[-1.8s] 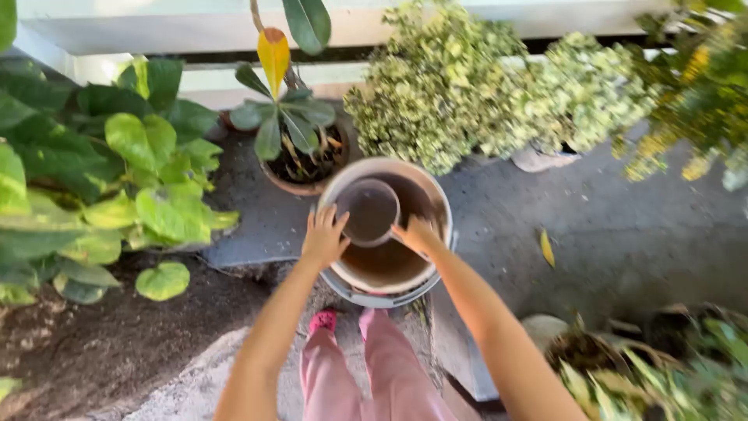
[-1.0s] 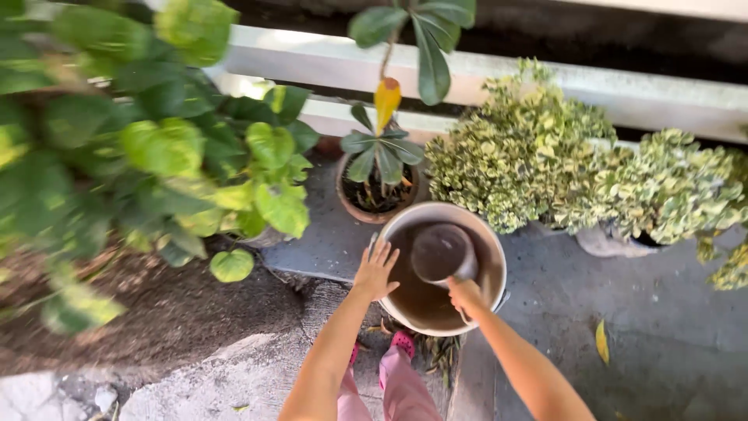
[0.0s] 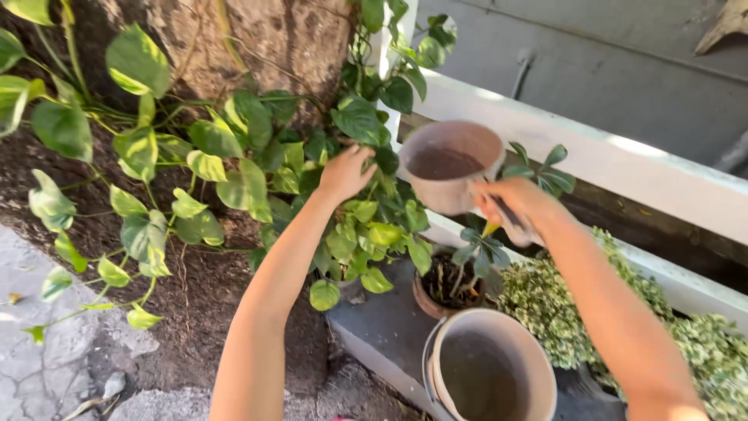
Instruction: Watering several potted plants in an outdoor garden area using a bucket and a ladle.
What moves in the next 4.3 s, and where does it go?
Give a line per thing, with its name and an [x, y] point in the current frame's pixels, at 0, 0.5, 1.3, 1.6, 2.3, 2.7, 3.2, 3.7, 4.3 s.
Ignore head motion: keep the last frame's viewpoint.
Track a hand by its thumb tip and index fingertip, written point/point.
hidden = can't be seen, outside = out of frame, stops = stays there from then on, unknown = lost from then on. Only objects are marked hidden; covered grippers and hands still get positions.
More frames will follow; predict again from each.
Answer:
pale pink plastic ladle: [451, 166] [394, 90] [388, 103] [409, 163] [398, 151] [408, 184] [395, 264] [324, 271] [332, 266]
left hand: [376, 166]/[373, 158] [356, 133]/[356, 119] [346, 126]/[348, 113] [371, 219]/[371, 213] [354, 225]/[363, 218] [346, 245]/[354, 229] [314, 283]/[316, 277] [305, 287]/[311, 275] [297, 288]/[301, 274]
right hand: [480, 185]/[482, 201] [394, 107]/[400, 119] [407, 115]/[406, 126] [421, 177]/[423, 191] [409, 180]/[417, 192] [426, 202]/[427, 212] [420, 290]/[427, 303] [328, 297]/[327, 311] [318, 285]/[319, 294]

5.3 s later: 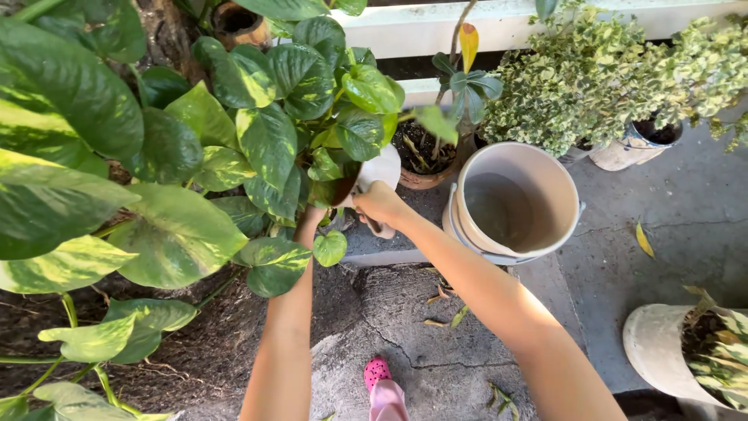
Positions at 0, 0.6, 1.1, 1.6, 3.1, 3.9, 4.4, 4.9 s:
pale pink plastic ladle: [362, 175] [468, 190] [470, 207] [489, 207] outside outside [511, 119] [476, 116]
left hand: [330, 176]/[325, 160] [419, 189]/[421, 179] [454, 214]/[458, 197] [449, 190]/[452, 176] outside [486, 40]/[486, 38] [430, 140]/[427, 135] [394, 141]/[394, 138]
right hand: [358, 202]/[360, 211] [476, 213]/[474, 228] [473, 237]/[471, 237] [500, 226]/[510, 242] outside outside/[691, 30] [528, 156]/[536, 169] [488, 155]/[501, 169]

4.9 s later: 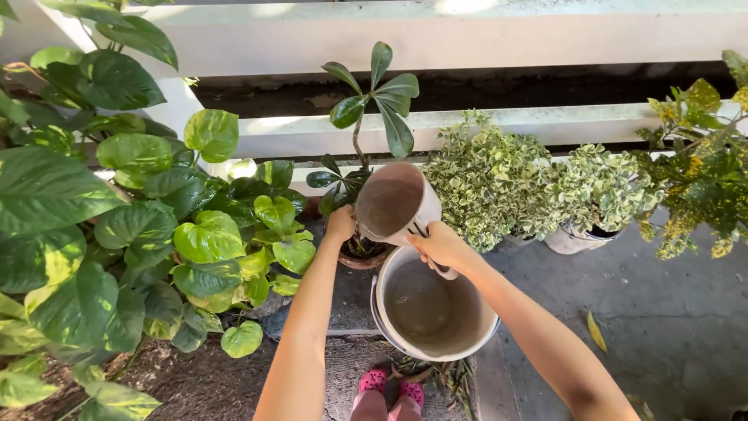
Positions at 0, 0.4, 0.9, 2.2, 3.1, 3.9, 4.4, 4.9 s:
pale pink plastic ladle: [397, 205] [398, 208] [465, 203] [580, 119] [562, 128] [580, 113] [572, 126] [562, 123]
left hand: [353, 214]/[355, 211] [361, 221]/[360, 210] [415, 198]/[419, 203] [498, 161]/[494, 161] [492, 163]/[487, 165] [511, 158]/[509, 154] [511, 165]/[514, 161] [504, 164]/[503, 159]
right hand: [410, 237]/[422, 248] [411, 242]/[422, 253] [475, 240]/[480, 256] [590, 169]/[601, 175] [573, 179]/[586, 183] [584, 168]/[600, 171] [574, 180]/[589, 181] [564, 177]/[580, 179]

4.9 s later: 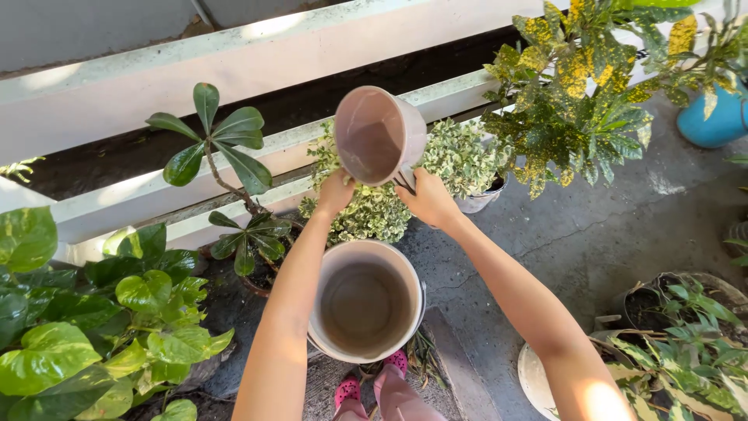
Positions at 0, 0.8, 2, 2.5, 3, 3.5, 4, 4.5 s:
pale pink plastic ladle: [379, 136] [545, 175] [520, 108] [522, 106] [522, 109] [518, 105] [514, 109] [514, 111]
left hand: [357, 178]/[357, 173] [448, 184]/[448, 168] [468, 158]/[463, 156] [472, 155]/[463, 146] [464, 154]/[459, 145] [472, 171]/[468, 159] [461, 158]/[460, 149] [461, 161]/[464, 147]
right hand: [397, 188]/[414, 184] [532, 223]/[529, 239] [538, 156]/[550, 152] [539, 154]/[551, 148] [538, 158]/[552, 152] [534, 155]/[547, 148] [531, 159]/[546, 152] [532, 163]/[546, 157]

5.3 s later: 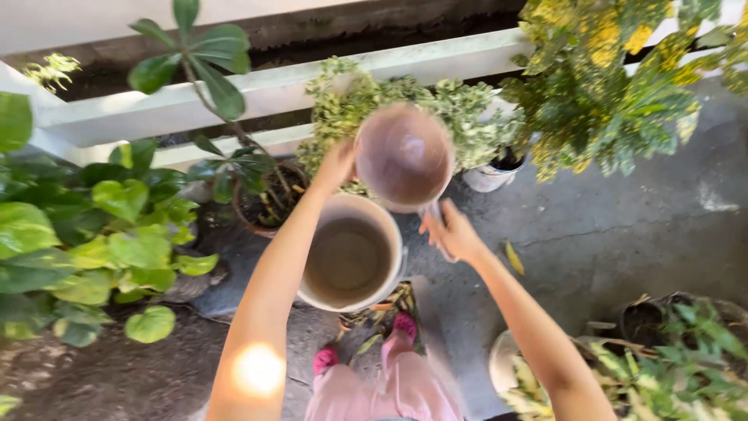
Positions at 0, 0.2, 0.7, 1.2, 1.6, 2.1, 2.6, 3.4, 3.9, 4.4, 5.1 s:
pale pink plastic ladle: [404, 157] [351, 226] [351, 233] [346, 243] [366, 233] [530, 176] [736, 10] outside outside [704, 82] [532, 223]
left hand: [361, 145]/[360, 149] [318, 223]/[320, 202] [299, 253]/[303, 240] [308, 256]/[310, 238] [340, 212]/[327, 197] [481, 112]/[487, 104] [574, 58]/[586, 16] [585, 2]/outside [624, 56]/[623, 35] [584, 127]/[582, 123] [483, 194]/[498, 180]
right hand: [428, 214]/[430, 217] [379, 263]/[386, 258] [359, 260]/[369, 256] [355, 261]/[368, 260] [386, 258]/[393, 278] [567, 219]/[556, 240] outside/[737, 68] outside outside [706, 132]/[693, 161] [535, 271]/[532, 283]

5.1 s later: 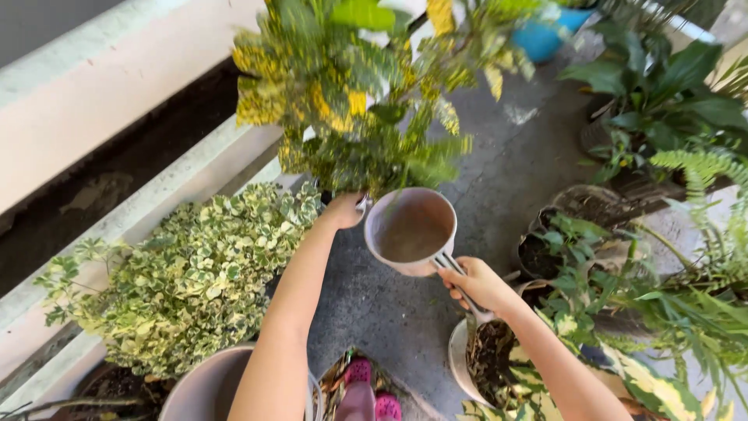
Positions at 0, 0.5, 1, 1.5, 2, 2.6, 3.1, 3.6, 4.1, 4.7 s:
pale pink plastic ladle: [411, 232] [386, 201] [376, 183] [377, 182] [387, 189] [410, 219] [337, 334] [265, 403] [273, 371] [260, 384]
left hand: [364, 214]/[367, 193] [353, 202]/[357, 187] [353, 188]/[352, 181] [353, 190]/[351, 189] [349, 190]/[348, 194] [364, 212]/[357, 202] [300, 320]/[292, 312] outside outside outside
right hand: [440, 271]/[444, 281] [403, 224]/[415, 236] [390, 195]/[400, 205] [390, 189]/[399, 199] [403, 195]/[407, 206] [430, 249]/[436, 260] [386, 359]/[405, 365] [301, 406]/[313, 406] [292, 380]/[299, 371] [282, 385]/[303, 375]

